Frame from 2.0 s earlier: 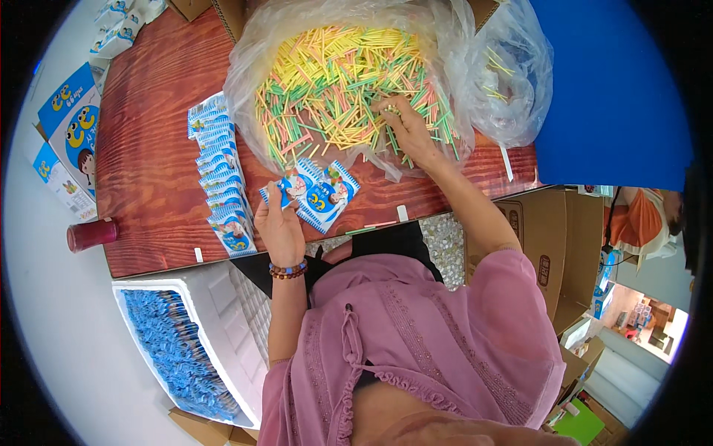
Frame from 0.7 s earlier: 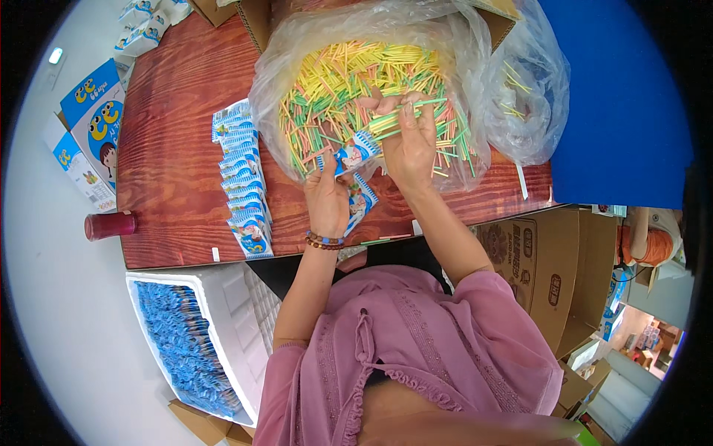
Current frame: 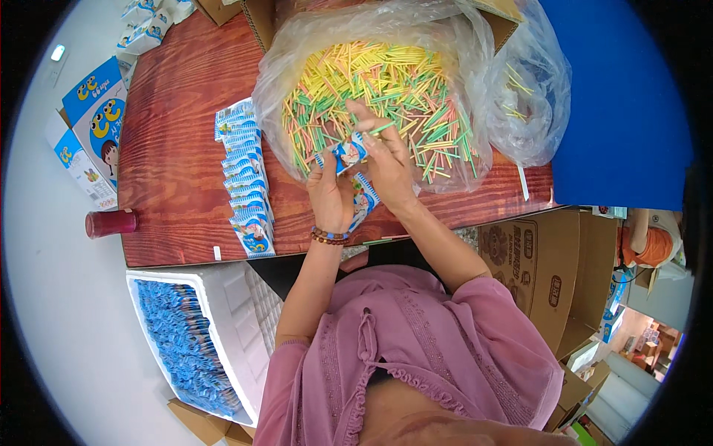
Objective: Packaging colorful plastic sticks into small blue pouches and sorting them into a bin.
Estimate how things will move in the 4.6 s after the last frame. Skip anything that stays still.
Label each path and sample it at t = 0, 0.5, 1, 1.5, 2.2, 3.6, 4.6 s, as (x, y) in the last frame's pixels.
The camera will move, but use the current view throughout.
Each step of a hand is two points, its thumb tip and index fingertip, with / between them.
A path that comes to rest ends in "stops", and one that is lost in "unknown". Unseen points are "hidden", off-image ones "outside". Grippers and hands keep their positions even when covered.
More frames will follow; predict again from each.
small blue pouch: (345, 155) (326, 154) (328, 161) (333, 165) (315, 166) (278, 238) (251, 206)
few pink and green plastic sticks: hidden hidden (414, 140) (370, 129) (352, 136) hidden hidden
left hand: (329, 156)/(338, 150) (306, 162)/(317, 157) (306, 168)/(317, 163) (315, 166)/(325, 156) (298, 173)/(311, 162) (285, 243)/(249, 232) (283, 200)/(222, 199)
right hand: (371, 133)/(357, 126) (417, 125)/(409, 119) (417, 147)/(424, 145) (374, 128)/(376, 129) (354, 139)/(354, 134) (294, 227)/(294, 226) (366, 189)/(372, 175)

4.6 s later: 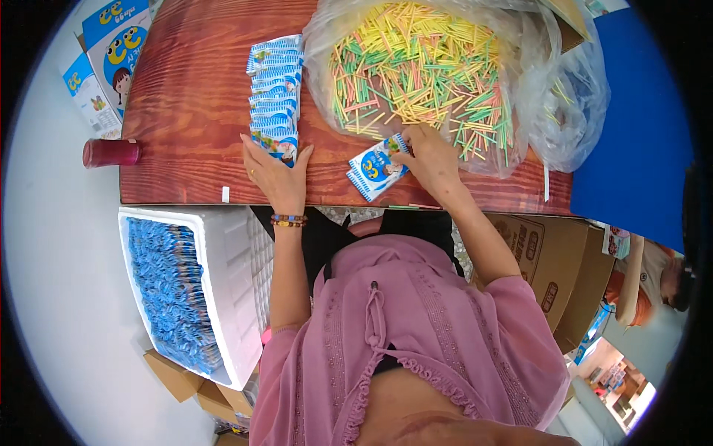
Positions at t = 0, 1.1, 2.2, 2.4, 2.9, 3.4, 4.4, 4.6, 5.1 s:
small blue pouch: (380, 163) (373, 145) (367, 146) (369, 146) (366, 146) (361, 149) (353, 150) stops
left hand: (309, 148)/(244, 136) (359, 146)/(354, 137) (351, 143)/(356, 140) (351, 142)/(356, 137) (343, 136)/(357, 140) (338, 137)/(354, 141) (330, 142)/(343, 141) stops
right hand: (400, 153)/(409, 141) (402, 136)/(397, 130) (391, 138)/(392, 146) (392, 139)/(393, 147) (389, 165)/(382, 139) (419, 157)/(410, 150) (482, 115)/(476, 104) (482, 112)/(476, 101) (464, 143)/(477, 107)

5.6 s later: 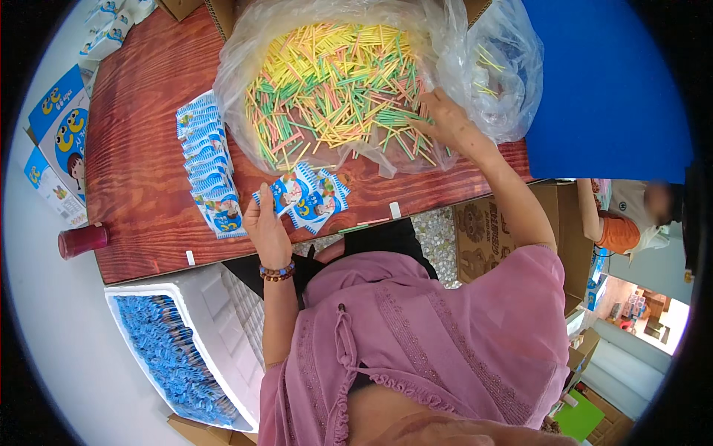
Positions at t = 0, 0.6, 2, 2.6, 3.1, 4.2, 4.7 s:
small blue pouch: (286, 190) (285, 190) (286, 187) (288, 188) (299, 175) (312, 141) (313, 138)
bunch of green and yellow plastic sticks: hidden hidden (396, 102) (389, 112) (409, 93) (362, 91) (351, 105)
left hand: (261, 190)/(274, 188) (259, 190)/(273, 188) (259, 187)/(273, 187) (261, 189)/(276, 188) (275, 173)/(290, 172) (287, 141)/(301, 136) (285, 137)/(297, 136)
right hand: (416, 124)/(421, 100) (422, 134)/(427, 125) (401, 99)/(394, 92) (384, 112)/(384, 106) (415, 79)/(401, 78) (378, 77)/(344, 69) (361, 95)/(337, 88)

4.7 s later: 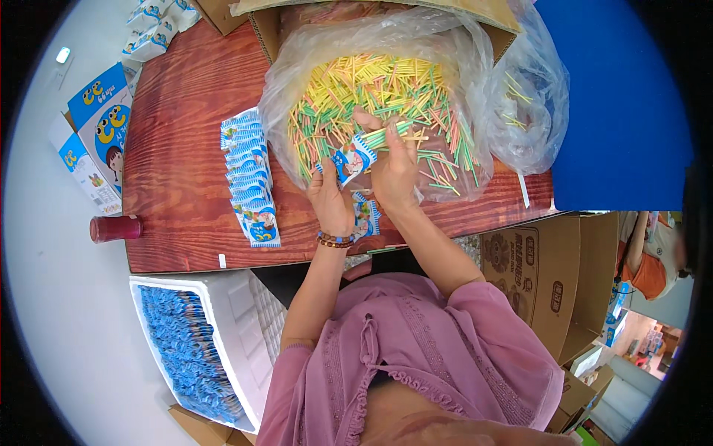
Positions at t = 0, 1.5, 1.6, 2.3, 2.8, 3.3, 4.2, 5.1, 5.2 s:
small blue pouch: (349, 163) (318, 157) (319, 154) (282, 201) (260, 231) stops
small blue pouch: (363, 220) (363, 220) (363, 220) (363, 220) (363, 220) (352, 216) (332, 202) (323, 211) (322, 211)
left hand: (323, 159)/(334, 159) (298, 163)/(308, 147) (300, 160)/(310, 144) (273, 213)/(268, 202) (281, 246)/(261, 243) (308, 241)/(289, 230) (323, 203)/(325, 196) (300, 206)/(314, 204) (301, 206)/(316, 204)
right hand: (394, 126)/(373, 118) (393, 124)/(377, 113) (409, 134)/(404, 121) (295, 191)/(288, 186) (314, 198)/(317, 185) (364, 211)/(368, 200) (350, 197)/(348, 196) (384, 183)/(374, 165) (391, 160)/(381, 139)

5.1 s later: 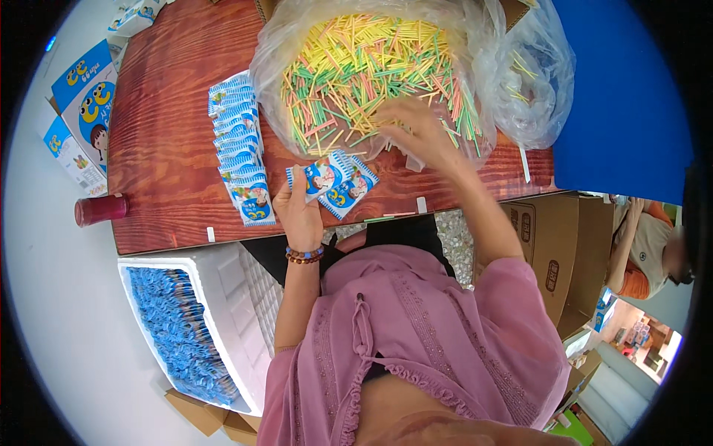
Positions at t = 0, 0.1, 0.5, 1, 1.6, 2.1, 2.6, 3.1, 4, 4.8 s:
small blue pouch: (319, 177) (318, 177) (316, 177) (317, 176) (315, 177) (319, 175) (338, 156) (330, 150) (307, 155) (311, 162)
bunch of yellow and pink plastic sticks: hidden hidden hidden (378, 109) (422, 100) (436, 98) (428, 93) (373, 114) (322, 136) (326, 141)
left hand: (294, 172)/(309, 170) (296, 172)/(311, 171) (294, 170)/(308, 168) (296, 173)/(306, 169) (299, 172)/(309, 168) (302, 170)/(313, 165) (314, 154)/(327, 152) (309, 149)/(323, 140) (288, 159)/(301, 148) (287, 165)/(306, 151)
right hand: (384, 148)/(374, 129) (391, 126)/(381, 104) (386, 126)/(373, 110) (386, 122)/(382, 112) (417, 99)/(415, 96) (438, 90)/(431, 86) (446, 79)/(436, 77) (393, 98)/(379, 96) (421, 108)/(417, 99) (341, 137)/(334, 127)

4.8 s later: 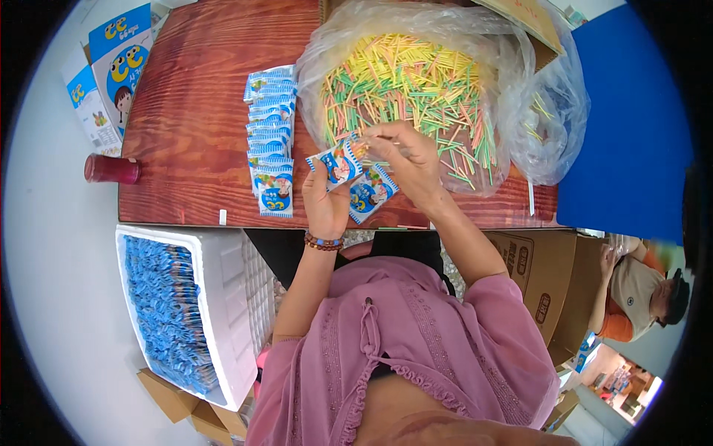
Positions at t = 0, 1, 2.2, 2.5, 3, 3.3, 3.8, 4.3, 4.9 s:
small blue pouch: (338, 164) (302, 200) (275, 201) stops
small blue pouch: (370, 193) (370, 193) (369, 183) (357, 181) (353, 183) (352, 183) (343, 177) (351, 176) (339, 184)
left hand: (315, 162)/(335, 152) (281, 223)/(255, 213) (351, 191)/(346, 183) (346, 180)/(349, 176) (336, 175)/(341, 173) (340, 178)/(345, 173) (321, 169)/(333, 169) (327, 168)/(344, 173) (315, 180)/(329, 182)
right hand: (376, 144)/(371, 133) (315, 192)/(315, 193) (378, 180)/(381, 170) (373, 182)/(366, 176) (372, 178)/(373, 179) (370, 177)/(369, 176) (375, 187)/(373, 170) (370, 190)/(365, 179) (412, 123)/(416, 120)

